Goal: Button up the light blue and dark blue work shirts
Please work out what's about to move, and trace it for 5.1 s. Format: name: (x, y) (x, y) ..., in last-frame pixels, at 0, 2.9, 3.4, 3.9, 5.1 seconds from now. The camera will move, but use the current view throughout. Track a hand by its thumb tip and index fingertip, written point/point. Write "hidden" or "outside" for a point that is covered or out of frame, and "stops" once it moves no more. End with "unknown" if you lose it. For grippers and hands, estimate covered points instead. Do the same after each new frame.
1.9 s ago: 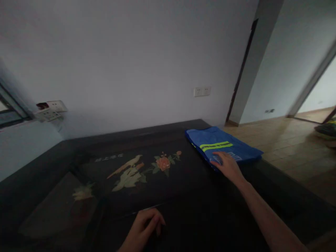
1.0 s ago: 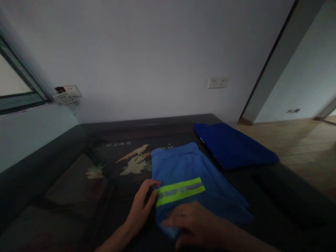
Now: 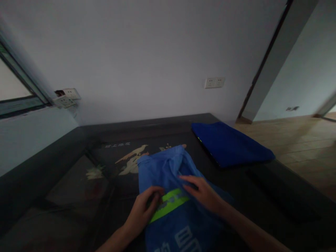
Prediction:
light blue work shirt with reflective stripe: (177, 200) (170, 208) (162, 180) (163, 203) (165, 197)
left hand: (158, 194)/(163, 190) outside (82, 165)/(89, 168) (78, 248)/outside (151, 148)/(149, 147)

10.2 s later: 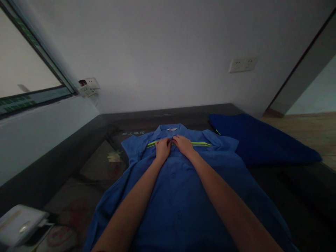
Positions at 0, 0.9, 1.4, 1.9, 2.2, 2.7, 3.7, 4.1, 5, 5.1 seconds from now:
left hand: (171, 142)/(171, 142) (171, 142)/(171, 142) (172, 142)/(172, 143) (173, 142)/(173, 144) (173, 144)/(174, 143) (174, 145)/(177, 144) (182, 150)/(177, 148) (171, 150)/(172, 149) stops
right hand: (173, 141)/(173, 141) (175, 140)/(174, 140) (175, 140)/(173, 139) (175, 141)/(173, 141) (175, 141)/(173, 142) (175, 138)/(177, 141) (192, 118)/(192, 122) (178, 140)/(179, 138) (176, 150)/(177, 152) (176, 149)/(177, 152)

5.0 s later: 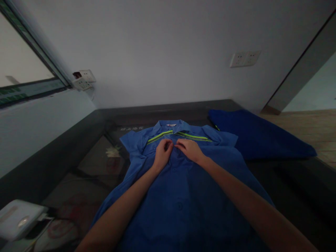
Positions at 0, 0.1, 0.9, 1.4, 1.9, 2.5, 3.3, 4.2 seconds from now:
left hand: (172, 144)/(173, 143) (173, 144)/(173, 144) (177, 146)/(171, 150) (173, 143)/(171, 149) (177, 148)/(177, 149) (171, 149)/(172, 149) (182, 161)/(177, 166) (178, 157)/(174, 160)
right hand: (175, 145)/(177, 148) (176, 145)/(177, 147) (177, 143)/(179, 146) (177, 144)/(176, 144) (178, 145)/(175, 141) (187, 137)/(183, 136) (194, 133)/(190, 132) (181, 156)/(182, 156)

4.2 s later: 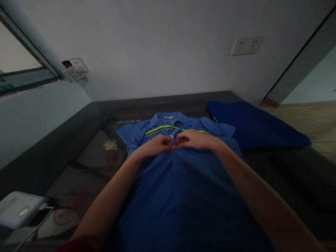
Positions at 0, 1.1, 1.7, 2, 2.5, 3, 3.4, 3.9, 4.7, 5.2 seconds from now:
left hand: (175, 148)/(171, 151) (174, 154)/(170, 158) (176, 162)/(176, 164) (175, 163)/(176, 166) (174, 162)/(174, 165) (176, 164)/(176, 165) (172, 162)/(180, 157) (173, 161)/(178, 160) (174, 162)/(177, 162) (163, 150)/(164, 148)
right hand: (178, 147)/(179, 147) (176, 150)/(178, 151) (182, 158)/(182, 160) (180, 158)/(180, 162) (179, 163)/(179, 165) (180, 162)/(174, 159) (180, 161)/(180, 162) (179, 163)/(178, 162) (179, 163)/(181, 167) (192, 150)/(190, 152)

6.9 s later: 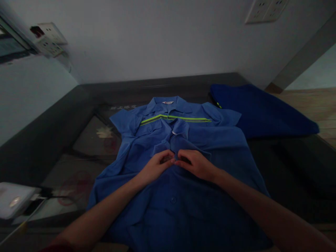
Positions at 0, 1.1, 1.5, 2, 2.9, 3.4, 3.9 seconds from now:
left hand: (177, 160)/(175, 162) (179, 163)/(167, 171) (179, 167)/(171, 173) (178, 167)/(168, 173) (176, 166)/(174, 173) (184, 179)/(181, 176) (180, 170)/(178, 165)
right hand: (174, 162)/(181, 164) (176, 160)/(181, 167) (177, 164)/(183, 168) (179, 162)/(180, 164) (178, 163)/(176, 167) (176, 161)/(186, 169) (179, 160)/(187, 167)

